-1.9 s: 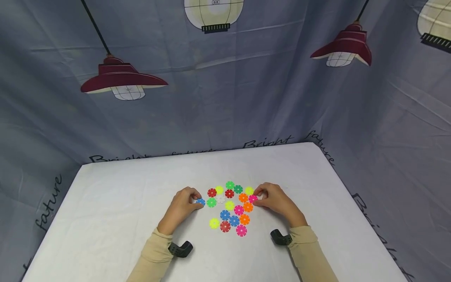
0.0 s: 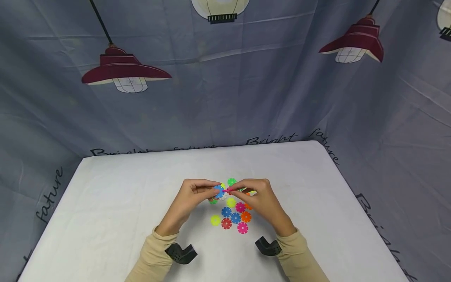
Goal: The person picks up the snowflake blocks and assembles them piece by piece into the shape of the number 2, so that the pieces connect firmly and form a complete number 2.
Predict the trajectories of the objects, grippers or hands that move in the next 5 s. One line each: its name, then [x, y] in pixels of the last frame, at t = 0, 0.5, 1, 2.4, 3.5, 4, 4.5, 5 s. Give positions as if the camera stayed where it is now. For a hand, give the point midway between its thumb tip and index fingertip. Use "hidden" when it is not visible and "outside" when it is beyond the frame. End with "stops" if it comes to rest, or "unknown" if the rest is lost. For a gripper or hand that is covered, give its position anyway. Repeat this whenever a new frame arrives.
blue snowflake block: [219, 192] [218, 193] [212, 186] [216, 190] [212, 210] [207, 206] [209, 208] [209, 210]
pink snowflake block: [228, 190] [224, 192] [220, 184] [224, 190] [219, 205] [213, 200] stops
orange snowflake block: [249, 206] [249, 205] [250, 204] [234, 189] [226, 200] [219, 192] [217, 191] [219, 194]
pink snowflake block: [240, 208] [240, 208] [240, 208] [240, 208] [240, 208] [240, 208] [242, 207] [230, 191]
left hand: [223, 189] [223, 190] [216, 183] [222, 189] [227, 200] [220, 195] [219, 194] [223, 196]
right hand: [234, 194] [232, 195] [256, 207] [240, 188] [232, 197] [242, 202] [244, 210] [237, 195]

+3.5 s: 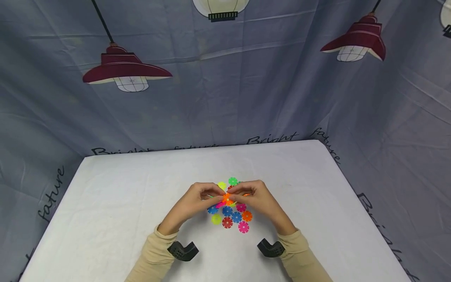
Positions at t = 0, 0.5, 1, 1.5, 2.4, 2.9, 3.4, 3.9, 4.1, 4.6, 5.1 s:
blue snowflake block: [213, 209] [208, 205] [210, 207] [210, 209] [208, 207] [208, 206] [207, 208] [208, 208] [207, 208] [201, 199] [202, 199]
pink snowflake block: [220, 204] [215, 199] [214, 199] [215, 201] [215, 200] [214, 199] [213, 200] [213, 201] [214, 200] [207, 193] [207, 192]
orange snowflake block: [228, 199] [220, 191] [218, 190] [220, 193] [221, 193] [220, 193] [220, 194] [220, 194] [221, 194] [212, 185] [212, 184]
pink snowflake block: [241, 207] [241, 207] [243, 206] [231, 190] [230, 192] [229, 190] [228, 192] [226, 192] [227, 192] [221, 183] [221, 182]
left hand: [228, 199] [222, 194] [221, 193] [224, 195] [225, 193] [225, 192] [226, 193] [226, 193] [226, 193] [217, 185] [216, 184]
right hand: [233, 196] [243, 201] [245, 209] [238, 195] [235, 195] [235, 195] [234, 195] [234, 196] [234, 195] [238, 206] [242, 216]

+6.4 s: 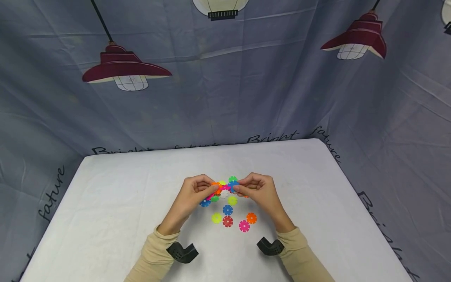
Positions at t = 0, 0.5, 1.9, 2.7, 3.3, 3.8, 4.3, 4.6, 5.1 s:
blue snowflake block: [205, 202] [207, 215] [212, 223] [212, 225] [201, 222] [204, 224] [208, 225] [204, 225] [207, 219]
pink snowflake block: [210, 197] [211, 207] [211, 214] [210, 216] [203, 213] [205, 215] [208, 215] [205, 215] [205, 211]
orange snowflake block: [216, 189] [214, 199] [209, 205] [208, 206] [204, 205] [205, 205] [206, 204] [205, 205] [203, 201]
pink snowflake block: [225, 187] [222, 194] [212, 197] [212, 197] [210, 198] [211, 198] [212, 196] [211, 197] [208, 193]
blue snowflake block: [234, 186] [230, 190] [217, 189] [217, 189] [217, 190] [217, 191] [218, 189] [217, 190] [213, 185]
orange snowflake block: [252, 219] [252, 219] [251, 219] [231, 187] [225, 191] [226, 190] [227, 187] [226, 189] [221, 183]
right hand: [241, 188] [236, 189] [257, 220] [237, 189] [231, 194] [231, 194] [232, 192] [231, 193] [230, 196]

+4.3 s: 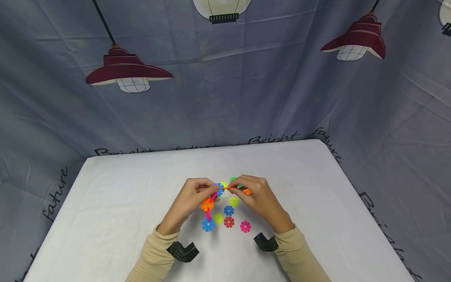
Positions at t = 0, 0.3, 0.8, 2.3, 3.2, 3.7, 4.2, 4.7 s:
blue snowflake block: [209, 225] [205, 225] [208, 219] [205, 214] [204, 216] [214, 228] [216, 235] [221, 232]
pink snowflake block: [209, 215] [206, 215] [206, 211] [205, 207] [204, 210] [211, 221] [210, 230] [214, 227]
orange snowflake block: [207, 204] [206, 205] [204, 201] [203, 199] [203, 201] [207, 213] [204, 223] [206, 221]
pink snowflake block: [213, 197] [212, 197] [209, 193] [210, 193] [210, 194] [209, 203] [204, 213] [205, 212]
blue snowflake block: [218, 189] [218, 190] [214, 185] [215, 185] [215, 186] [212, 194] [204, 204] [203, 203]
orange snowflake block: [228, 187] [226, 189] [222, 183] [224, 185] [223, 185] [220, 191] [211, 197] [208, 195]
blue snowflake block: [229, 211] [229, 211] [229, 211] [234, 185] [231, 184] [228, 188] [218, 192] [214, 188]
right hand: [233, 192] [232, 193] [231, 197] [234, 183] [232, 181] [233, 187] [227, 197] [233, 222]

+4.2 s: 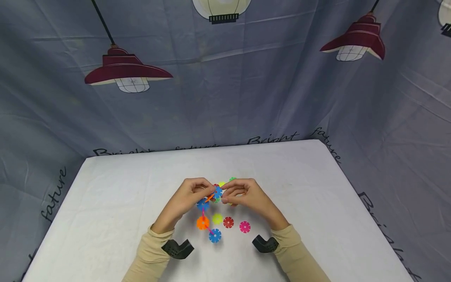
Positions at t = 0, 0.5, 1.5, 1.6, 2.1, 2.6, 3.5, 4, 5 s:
blue snowflake block: [217, 192] [213, 188] [215, 191] [215, 191] [215, 190] [213, 189] [210, 188] [210, 186] [214, 190]
red snowflake block: [228, 222] [228, 223] [225, 190] [224, 191] [222, 190] [222, 189] [219, 186] [218, 184] [222, 189]
yellow snowflake block: [233, 202] [233, 202] [233, 202] [233, 202] [233, 202] [233, 202] [234, 202] [231, 187] [229, 189]
right hand: [226, 197] [232, 222] [230, 195] [229, 195] [227, 195] [227, 192] [237, 204] [235, 188] [232, 188]

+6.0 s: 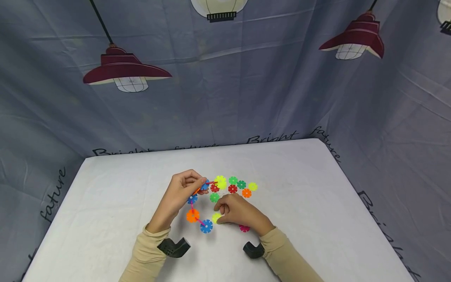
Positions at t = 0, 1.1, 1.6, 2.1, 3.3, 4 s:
blue snowflake block: [206, 226] [206, 229] [206, 229] [205, 229] [214, 240] [217, 232]
pink snowflake block: [199, 222] [199, 224] [199, 224] [199, 224] [207, 238] [210, 231]
orange snowflake block: [192, 215] [192, 217] [192, 218] [192, 218] [200, 235] [201, 229]
pink snowflake block: [192, 207] [191, 208] [192, 208] [192, 208] [196, 228] [197, 223]
blue snowflake block: [192, 199] [191, 199] [192, 201] [192, 200] [192, 219] [193, 214]
orange snowflake block: [197, 190] [196, 190] [199, 192] [198, 192] [196, 211] [195, 207]
blue snowflake block: [204, 185] [204, 186] [206, 187] [206, 187] [199, 204] [198, 200]
red snowflake block: [212, 183] [211, 182] [213, 184] [213, 184] [206, 200] [204, 193]
yellow snowflake block: [221, 182] [220, 182] [222, 184] [221, 184] [214, 193] [210, 188]
yellow snowflake block: [216, 218] [231, 180] [231, 183] [230, 183] [222, 187] [217, 183]
left hand: [210, 182] [209, 182] [212, 185] [211, 184] [219, 193] [215, 186]
right hand: [220, 218] [237, 184] [236, 187] [234, 186] [229, 192] [250, 228]

